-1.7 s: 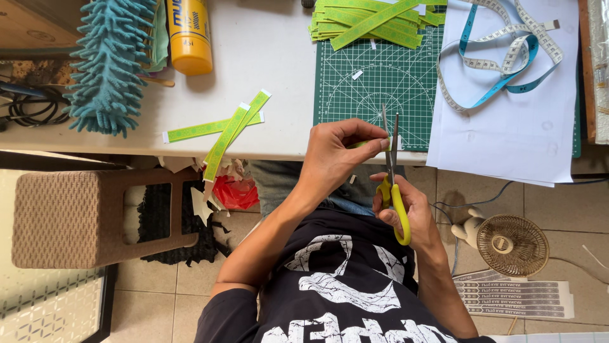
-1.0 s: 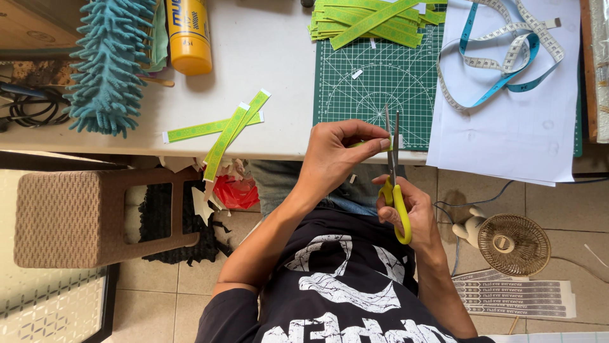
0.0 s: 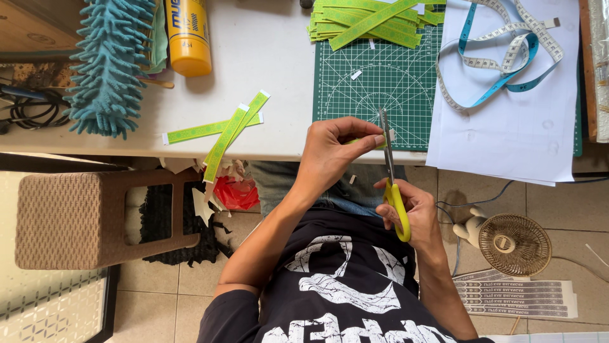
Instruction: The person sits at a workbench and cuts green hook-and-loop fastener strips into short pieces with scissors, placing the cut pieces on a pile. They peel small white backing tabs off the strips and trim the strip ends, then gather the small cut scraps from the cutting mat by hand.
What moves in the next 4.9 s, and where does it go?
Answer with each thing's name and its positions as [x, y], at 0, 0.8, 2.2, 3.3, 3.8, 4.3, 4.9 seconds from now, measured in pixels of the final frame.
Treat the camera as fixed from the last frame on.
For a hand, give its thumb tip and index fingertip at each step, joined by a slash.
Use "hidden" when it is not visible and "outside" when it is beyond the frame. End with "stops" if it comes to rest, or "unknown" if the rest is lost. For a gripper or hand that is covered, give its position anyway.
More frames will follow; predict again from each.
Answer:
yellow-handled scissors: [392, 186] [430, 168] [461, 172] [390, 173] stops
green fastener strip: [360, 141] [377, 186] [381, 151] [341, 121] [341, 133] [343, 140] [344, 142]
left hand: [378, 139]/[378, 131] [390, 191]/[386, 179] [355, 138]/[370, 127] [357, 118]/[358, 110] [365, 127]/[367, 115] [370, 132]/[371, 116] [370, 134]/[373, 120]
right hand: [375, 210]/[377, 187] [401, 188]/[413, 160] [418, 186]/[438, 158] [377, 206]/[371, 163] [373, 210]/[366, 169] [373, 207]/[366, 168] [372, 205]/[368, 171]

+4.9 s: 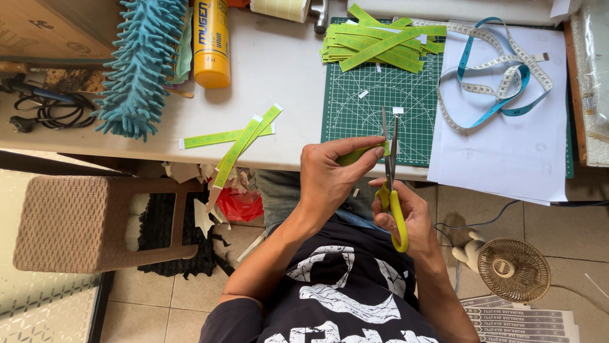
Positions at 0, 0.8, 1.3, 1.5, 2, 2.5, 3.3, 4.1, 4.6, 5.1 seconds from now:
yellow-handled scissors: [390, 190] [391, 188] [388, 187] [402, 186] [443, 182] [453, 188] [400, 188] [388, 189] [386, 196] [388, 196]
green fastener strip: [352, 155] [352, 151] [350, 149] [345, 154] [378, 196] [388, 27] hidden hidden hidden hidden
green fastener strip: [236, 152] [236, 152] [236, 152] [236, 152] [236, 152] [236, 152] [233, 134] [300, 95] [355, 149] [360, 157]
green fastener strip: [259, 129] [259, 129] [259, 129] [259, 129] [259, 129] [257, 124] [254, 119] [265, 90] stops
pair of green fastener strips: [224, 137] [224, 137] [224, 137] [224, 137] [224, 137] [224, 137] [226, 133] [242, 100] stops
left hand: [377, 149]/[380, 136] [376, 148]/[380, 134] [373, 146]/[376, 133] [366, 152]/[369, 141] [392, 193]/[385, 187] [396, 25]/[389, 3] [253, 129]/[246, 121] [307, 95]/[309, 85] [375, 145]/[377, 133] [379, 153]/[382, 139]
right hand: [376, 217]/[372, 185] [374, 218]/[373, 191] [370, 214]/[372, 196] [384, 207]/[382, 187] [410, 199]/[420, 172] [424, 205]/[431, 181] [382, 210]/[381, 184] [374, 215]/[371, 188] [381, 226]/[366, 192] [380, 226]/[368, 190]

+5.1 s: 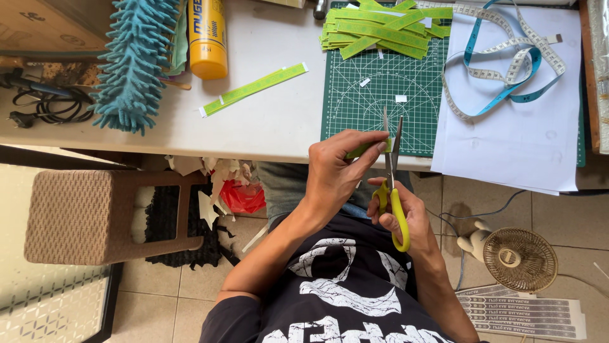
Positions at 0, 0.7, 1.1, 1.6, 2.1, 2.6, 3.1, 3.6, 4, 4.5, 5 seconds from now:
yellow-handled scissors: [391, 189] [392, 188] [392, 188] [392, 188] [393, 187] [392, 185] [422, 158] [448, 133] [478, 124] [429, 163] [393, 181]
green fastener strip: [362, 150] [361, 152] [361, 152] [360, 152] [360, 149] [357, 146] [383, 174] [381, 154] [383, 133] [342, 120] [351, 141]
left hand: [381, 145]/[384, 130] [381, 147]/[386, 133] [382, 147]/[386, 133] [381, 146]/[385, 133] [382, 144]/[386, 131] [378, 142]/[381, 129] [385, 177]/[389, 161] [385, 163]/[386, 147] [353, 139]/[353, 119] [341, 108]/[352, 100] [371, 140]/[372, 121]
right hand: [383, 219]/[370, 183] [381, 218]/[372, 183] [380, 218]/[372, 187] [380, 218]/[373, 188] [380, 215]/[375, 188] [375, 211]/[373, 192] [396, 178]/[403, 150] [421, 155]/[433, 130] [438, 141]/[456, 122] [399, 180]/[413, 150] [384, 217]/[374, 175]

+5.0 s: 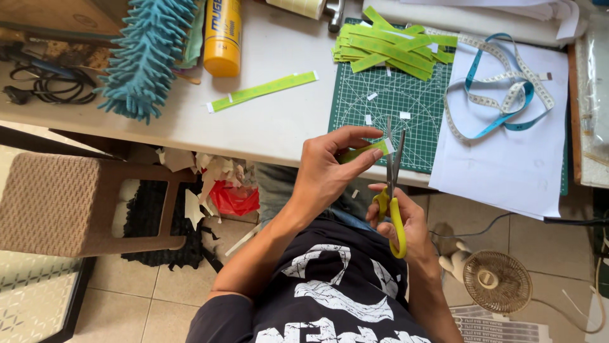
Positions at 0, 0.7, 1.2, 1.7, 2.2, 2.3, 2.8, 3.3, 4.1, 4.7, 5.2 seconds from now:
yellow-handled scissors: [391, 195] [390, 198] [390, 198] [390, 197] [389, 197] [390, 196] [399, 191] [417, 192] [431, 198] [395, 198] [387, 197]
green fastener strip: [360, 152] [358, 160] [357, 162] [357, 161] [355, 159] [356, 157] [351, 157] [369, 206] hidden hidden hidden
green fastener strip: [274, 86] [274, 86] [274, 86] [274, 86] [274, 86] [274, 86] [274, 86] [274, 86] [277, 86] [280, 85] [278, 66]
left hand: [377, 154]/[379, 136] [380, 159]/[384, 148] [380, 163]/[383, 151] [379, 161]/[382, 149] [376, 160]/[379, 146] [377, 159]/[379, 145] [370, 160]/[373, 150] [379, 209]/[384, 197] [333, 45]/[332, 37] [288, 87]/[282, 82] [279, 67]/[277, 59]
right hand: [381, 229]/[372, 188] [379, 229]/[372, 189] [376, 228]/[372, 191] [376, 228]/[373, 196] [375, 228]/[373, 199] [375, 226]/[374, 198] [382, 214]/[381, 190] [390, 211]/[400, 185] [406, 219]/[408, 192] [376, 221]/[377, 194] [369, 222]/[370, 195]

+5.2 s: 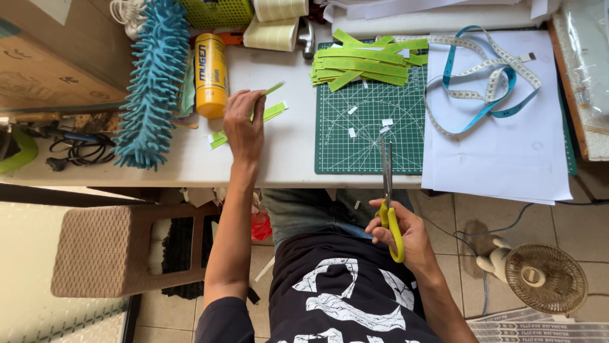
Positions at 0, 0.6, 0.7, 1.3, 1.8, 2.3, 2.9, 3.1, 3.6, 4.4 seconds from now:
yellow-handled scissors: [388, 204] [395, 210] [395, 211] [393, 209] [392, 209] [394, 209] [394, 208] [395, 208] [394, 207] [426, 196]
green fastener strip: [260, 99] [346, 158] [343, 166] [352, 175] [352, 176] [352, 176] [351, 173] [351, 172] [350, 171] [378, 212]
left hand: [265, 99]/[262, 92] [360, 157]/[363, 155] [365, 164]/[368, 158] [376, 170]/[379, 165] [377, 169]/[378, 166] [377, 171]/[379, 166] [376, 169]/[379, 165] [375, 166]/[378, 164] [375, 166]/[377, 163] [392, 212]/[376, 214]
right hand: [374, 231]/[372, 204] [386, 240]/[377, 206] [386, 241]/[376, 207] [381, 239]/[375, 203] [380, 238]/[374, 202] [377, 236]/[375, 204] [377, 236]/[377, 208] [378, 234]/[378, 208] [377, 234]/[378, 211] [399, 219]/[405, 188]

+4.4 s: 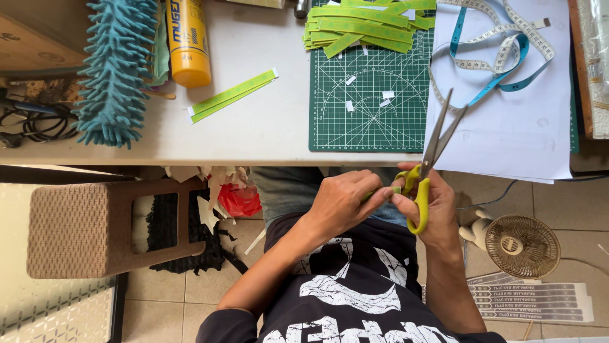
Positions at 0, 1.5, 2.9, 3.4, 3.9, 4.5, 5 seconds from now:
yellow-handled scissors: [423, 173] [391, 183] [389, 182] [389, 183] [394, 177] [388, 183] [389, 183]
green fastener strip: [376, 192] [351, 148] [349, 148] [348, 147] [346, 144] [353, 152] [353, 153]
left hand: [390, 192]/[372, 193] [373, 144]/[376, 128] [373, 145]/[375, 129] [370, 143]/[373, 127] [369, 140]/[370, 125] [375, 148]/[376, 134] [376, 149]/[377, 135]
right hand: [395, 197]/[402, 166] [379, 217]/[371, 180] [374, 212]/[373, 183] [372, 211]/[373, 186] [378, 205]/[376, 182] [378, 214]/[369, 179] [373, 211]/[371, 181]

